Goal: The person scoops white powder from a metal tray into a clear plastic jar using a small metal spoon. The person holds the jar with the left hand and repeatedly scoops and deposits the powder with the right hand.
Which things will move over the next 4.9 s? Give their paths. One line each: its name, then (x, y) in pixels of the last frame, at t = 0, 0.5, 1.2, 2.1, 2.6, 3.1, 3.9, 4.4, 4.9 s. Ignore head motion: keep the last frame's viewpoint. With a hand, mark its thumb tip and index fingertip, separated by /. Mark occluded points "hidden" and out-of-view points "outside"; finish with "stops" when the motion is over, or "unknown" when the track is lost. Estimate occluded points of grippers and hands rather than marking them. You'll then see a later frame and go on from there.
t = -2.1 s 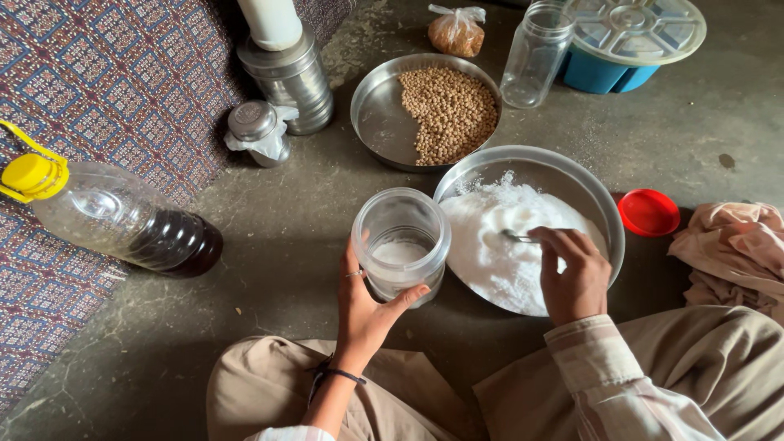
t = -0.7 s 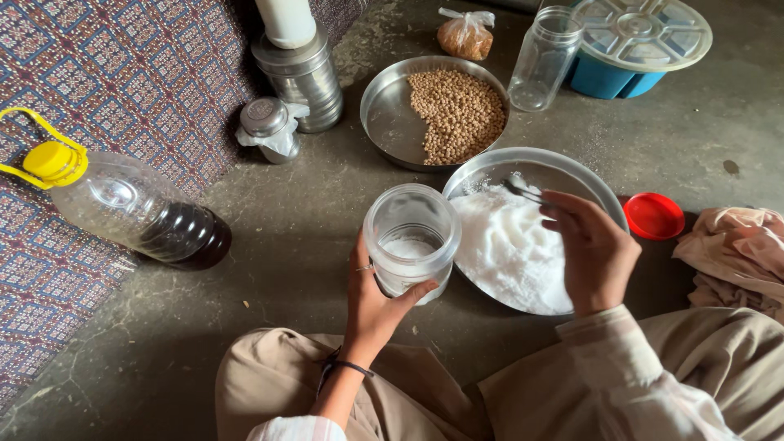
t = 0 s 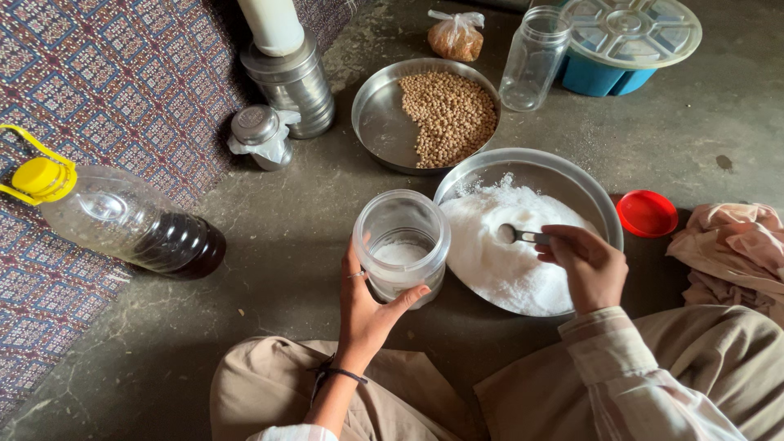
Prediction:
small metal measuring spoon: (524, 236) (487, 199) (541, 208) (541, 208) (411, 238) (545, 208) (553, 231) (475, 201) (433, 225)
right hand: (555, 240)/(549, 229) (531, 218)/(523, 195) (560, 217)/(553, 204) (579, 220)/(571, 205) (443, 271)/(422, 242) (561, 218)/(556, 203) (583, 238)/(575, 228) (522, 222)/(509, 200) (463, 254)/(441, 229)

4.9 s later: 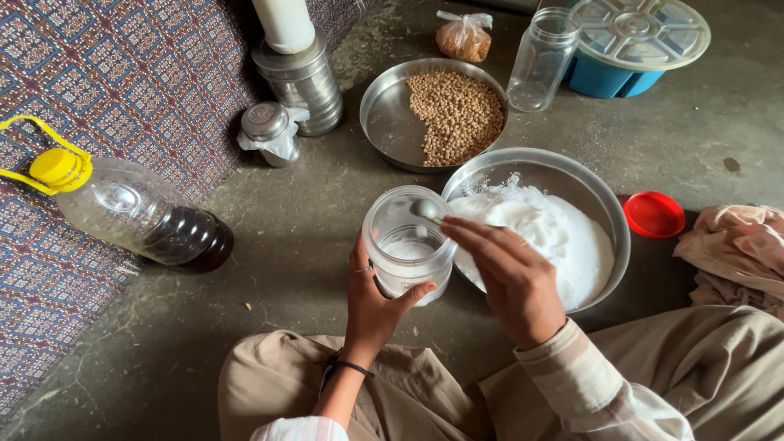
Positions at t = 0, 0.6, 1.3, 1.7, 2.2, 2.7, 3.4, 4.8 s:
small metal measuring spoon: (440, 218) (563, 204) (555, 227) (503, 192) (518, 179) (529, 197) (538, 207) (579, 232)
right hand: (469, 247)/(449, 222) (585, 209)/(580, 199) (589, 235)/(582, 225) (543, 215)/(534, 191) (540, 206)/(534, 180) (546, 207)/(537, 195) (577, 220)/(565, 207) (611, 239)/(604, 228)

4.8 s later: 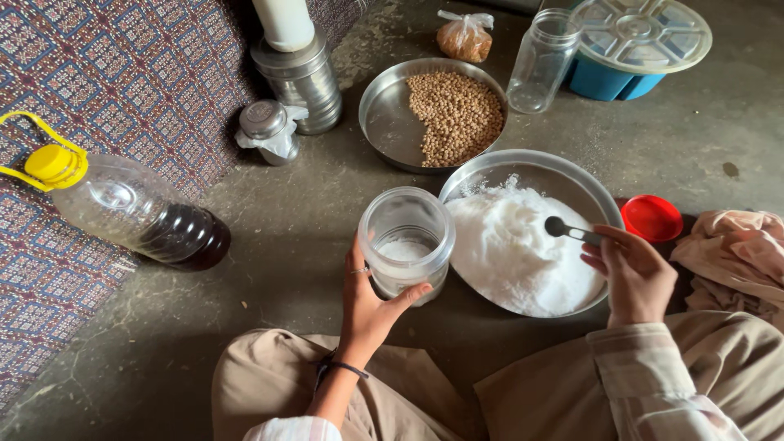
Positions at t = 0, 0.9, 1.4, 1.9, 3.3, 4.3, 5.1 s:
small metal measuring spoon: (576, 233) (538, 224) (432, 218) (573, 232) (536, 210) (431, 233) (579, 261)
right hand: (608, 240)/(601, 229) (575, 242)/(566, 232) (469, 236)/(456, 215) (603, 232)/(603, 219) (583, 215)/(570, 204) (460, 253)/(447, 226) (604, 244)/(600, 241)

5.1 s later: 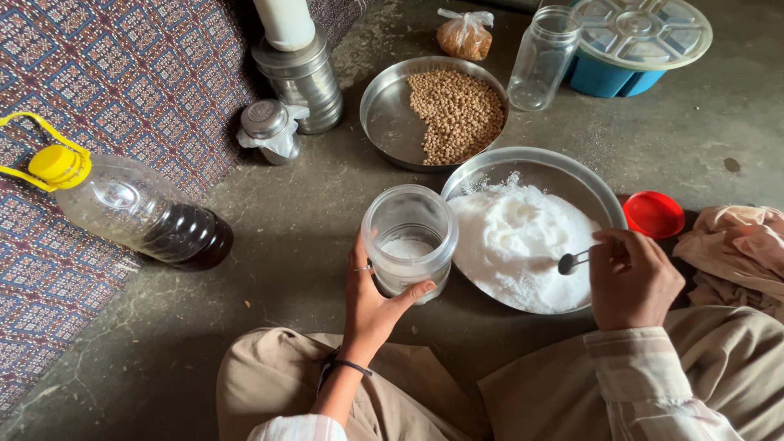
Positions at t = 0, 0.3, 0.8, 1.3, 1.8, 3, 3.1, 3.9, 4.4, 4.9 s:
small metal measuring spoon: (581, 258) (549, 251) (522, 211) (426, 224) (552, 245) (547, 254) (549, 248) (434, 225) (560, 238) (516, 280)
right hand: (605, 241)/(602, 239) (574, 247)/(571, 238) (568, 219)/(557, 208) (456, 249)/(439, 223) (592, 232)/(584, 219) (573, 250)/(570, 240) (578, 248)/(576, 237) (472, 247)/(450, 223) (591, 239)/(588, 229) (549, 271)/(542, 265)

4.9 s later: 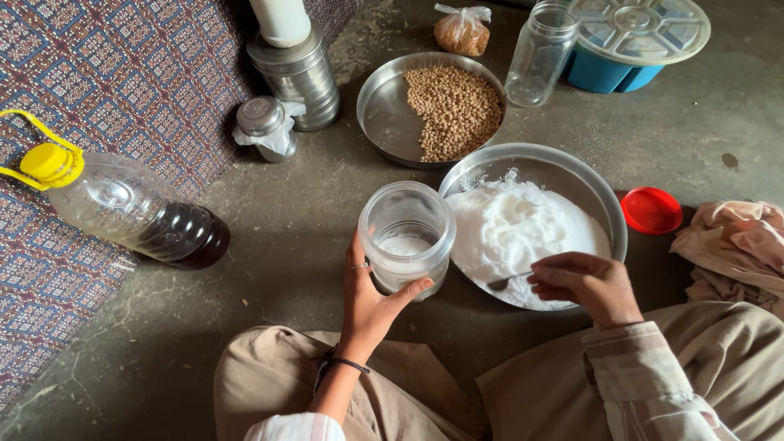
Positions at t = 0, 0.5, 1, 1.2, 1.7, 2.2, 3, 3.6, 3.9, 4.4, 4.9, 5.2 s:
small metal measuring spoon: (516, 277) (527, 251) (524, 202) (450, 220) (439, 215) (431, 220) (427, 225) (469, 208) (569, 235) (537, 243) (533, 211) (450, 202)
right hand: (548, 267)/(542, 262) (557, 254)/(555, 246) (552, 226)/(558, 203) (487, 235)/(481, 219) (476, 217)/(468, 213) (459, 216)/(454, 212) (465, 216)/(456, 216) (516, 207)/(509, 200) (598, 230)/(595, 224) (556, 246)/(555, 233) (568, 222)/(569, 203) (482, 223)/(480, 193)

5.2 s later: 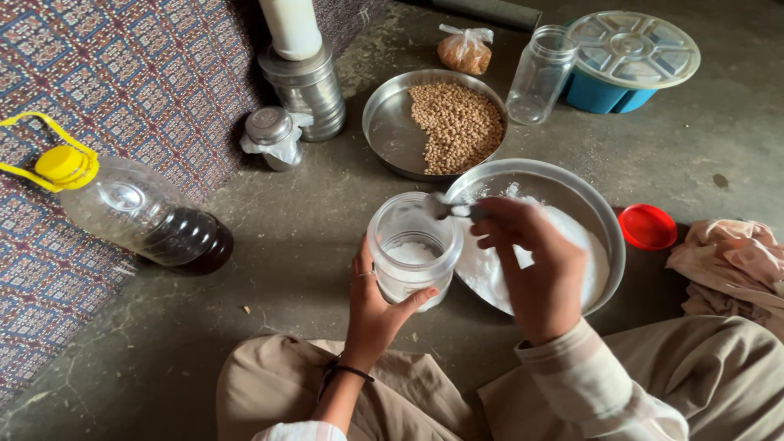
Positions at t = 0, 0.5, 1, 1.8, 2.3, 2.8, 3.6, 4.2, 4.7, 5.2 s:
small metal measuring spoon: (459, 211) (513, 207) (553, 245) (516, 200) (437, 240) (569, 225) (540, 231) (427, 237) (562, 244) (527, 259)
right hand: (490, 232)/(489, 203) (541, 230)/(542, 206) (573, 252)/(572, 236) (559, 220)/(556, 198) (470, 274)/(455, 243) (587, 235)/(588, 219) (573, 241)/(566, 229) (468, 261)/(446, 237) (582, 245)/(580, 230) (547, 261)/(543, 251)

